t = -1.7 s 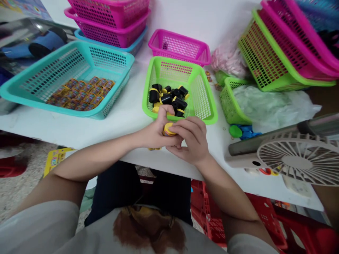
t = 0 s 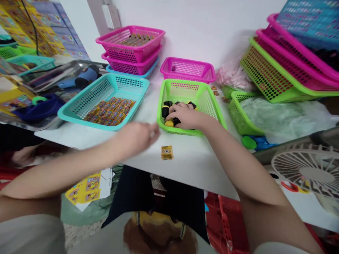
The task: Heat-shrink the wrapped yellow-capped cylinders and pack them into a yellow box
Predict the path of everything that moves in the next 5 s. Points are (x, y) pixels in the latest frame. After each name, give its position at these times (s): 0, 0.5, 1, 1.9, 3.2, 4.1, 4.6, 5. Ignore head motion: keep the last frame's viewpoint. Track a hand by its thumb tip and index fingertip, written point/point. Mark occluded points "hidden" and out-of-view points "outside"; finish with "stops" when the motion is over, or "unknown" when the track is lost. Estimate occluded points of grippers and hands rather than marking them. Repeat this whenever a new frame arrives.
black yellow-capped cylinder: hidden (189, 114) (205, 121) (208, 121) (209, 131) (206, 136) (200, 131) (198, 131)
yellow printed shrink sleeve: (167, 152) (161, 167) (163, 157) (186, 131) (186, 137) (189, 142) (189, 137) (188, 134)
left hand: (156, 131)/(152, 131) (155, 178)/(162, 174) (161, 163)/(161, 167) (184, 134)/(185, 127) (189, 139)/(177, 138) (194, 146)/(175, 142) (194, 149)/(173, 143) (193, 145)/(172, 140)
right hand: (175, 126)/(167, 123) (189, 120)/(190, 113) (200, 124)/(209, 116) (207, 121)/(210, 113) (219, 132)/(207, 121) (218, 131)/(198, 124) (207, 123)/(194, 128) (203, 124)/(195, 126)

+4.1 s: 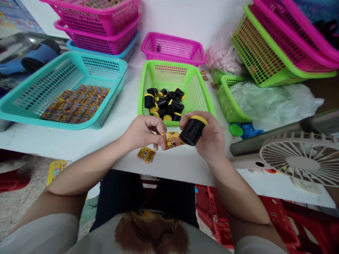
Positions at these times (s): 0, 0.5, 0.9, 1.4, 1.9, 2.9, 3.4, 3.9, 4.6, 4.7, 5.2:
black yellow-capped cylinder: (193, 130) (186, 125) (185, 125) (189, 122) (177, 131) (162, 133) (160, 136) (162, 142) hidden hidden hidden
yellow printed shrink sleeve: (174, 140) (173, 134) (171, 131) (172, 126) (164, 132) hidden hidden hidden hidden hidden hidden
left hand: (180, 144)/(159, 139) (179, 148)/(156, 140) (178, 145)/(155, 136) (178, 144)/(173, 126) (177, 143)/(174, 128) (178, 149)/(178, 112) (182, 148)/(165, 101) (173, 161)/(181, 128) (89, 69)/(83, 69) (90, 72)/(85, 70) (102, 85)/(109, 83)
right hand: (207, 124)/(185, 116) (194, 115)/(180, 121) (190, 116)/(181, 118) (188, 125)/(189, 114) (171, 144)/(178, 126) (161, 147)/(160, 131) (161, 146)/(153, 143) (163, 154)/(160, 151) (175, 128)/(170, 128) (177, 124)/(173, 123) (152, 111)/(146, 94)

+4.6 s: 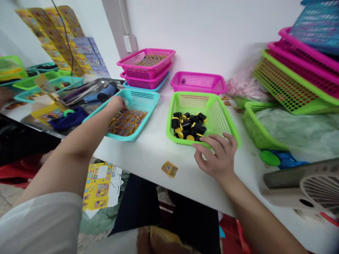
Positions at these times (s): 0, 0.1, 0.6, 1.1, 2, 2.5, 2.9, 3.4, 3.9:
black yellow-capped cylinder: hidden hidden (177, 122) (208, 129) (216, 135) (220, 143) (215, 144) (206, 145) (204, 143)
yellow printed shrink sleeve: (169, 169) (169, 169) (169, 169) (166, 175) (207, 148) (206, 149) (204, 149) (199, 149) (201, 147)
left hand: (134, 98)/(130, 98) (134, 100)/(131, 99) (144, 110)/(148, 108) (161, 193)/(170, 188) (204, 147)/(201, 145) (206, 156)/(200, 123) (203, 153)/(197, 121) (208, 157)/(196, 123) (203, 153)/(199, 131)
right hand: (199, 147)/(195, 146) (201, 143)/(197, 142) (177, 130)/(173, 116) (201, 135)/(207, 122) (222, 135)/(216, 126) (228, 144)/(220, 130) (220, 144)/(213, 133) (202, 153)/(202, 141) (204, 146)/(205, 136)

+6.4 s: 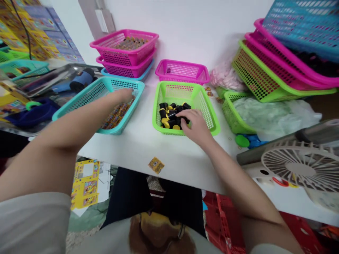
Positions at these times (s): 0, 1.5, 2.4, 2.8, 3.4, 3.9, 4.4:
black yellow-capped cylinder: hidden (208, 119) (196, 133) (192, 132) (190, 134) (185, 138) (181, 129)
yellow printed shrink sleeve: (156, 165) (187, 130) (184, 145) (183, 143) (180, 139) (177, 141) (175, 131)
left hand: (143, 88)/(138, 90) (194, 131)/(185, 141) (184, 146)/(180, 154) (185, 145)/(179, 148) (193, 145)/(186, 143) (184, 145)/(184, 144) (190, 136)/(187, 134)
right hand: (183, 118)/(176, 116) (214, 118)/(215, 125) (204, 128)/(202, 135) (199, 128)/(199, 132) (191, 139)/(198, 137) (182, 140)/(187, 135) (179, 147)/(187, 128)

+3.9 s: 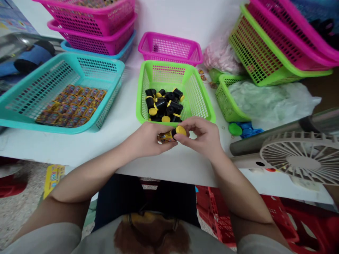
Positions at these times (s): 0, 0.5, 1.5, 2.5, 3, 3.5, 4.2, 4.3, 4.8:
black yellow-capped cylinder: (177, 133) (171, 124) (167, 135) (150, 118) hidden hidden (108, 89) stops
yellow printed shrink sleeve: (167, 137) (164, 126) hidden hidden hidden hidden hidden hidden hidden
green basket of black cylinders: (174, 92) (174, 92) (174, 92) (174, 92) (174, 92) (174, 92) (176, 96) (176, 95) (189, 72)
left hand: (175, 141)/(176, 140) (183, 133)/(179, 129) (180, 146)/(176, 109) (157, 125)/(152, 120) (110, 72)/(104, 69) unknown
right hand: (172, 136)/(179, 130) (169, 146)/(178, 123) (163, 147)/(160, 143) (162, 138)/(170, 128) (170, 125)/(170, 120) (173, 124)/(169, 119) (184, 125)/(180, 127) (186, 126)/(181, 128) (196, 91)/(197, 82)

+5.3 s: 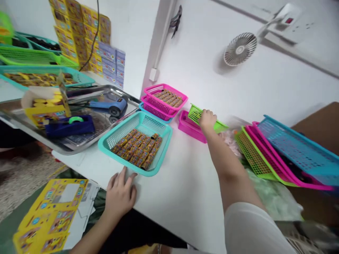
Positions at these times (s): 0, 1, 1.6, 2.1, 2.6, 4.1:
green basket of black cylinders: (206, 120) (197, 126) (193, 127) (185, 129) stops
blue heat gun: (114, 107) (114, 107) (114, 107) (114, 107) (109, 110) (170, 38)
left hand: (133, 184)/(135, 175) (132, 185)/(134, 181) (134, 186)/(137, 178) (137, 185)/(138, 175) (112, 158)/(113, 156) (110, 155)/(110, 156)
right hand: (201, 118)/(203, 113) (182, 114)/(186, 114) unknown

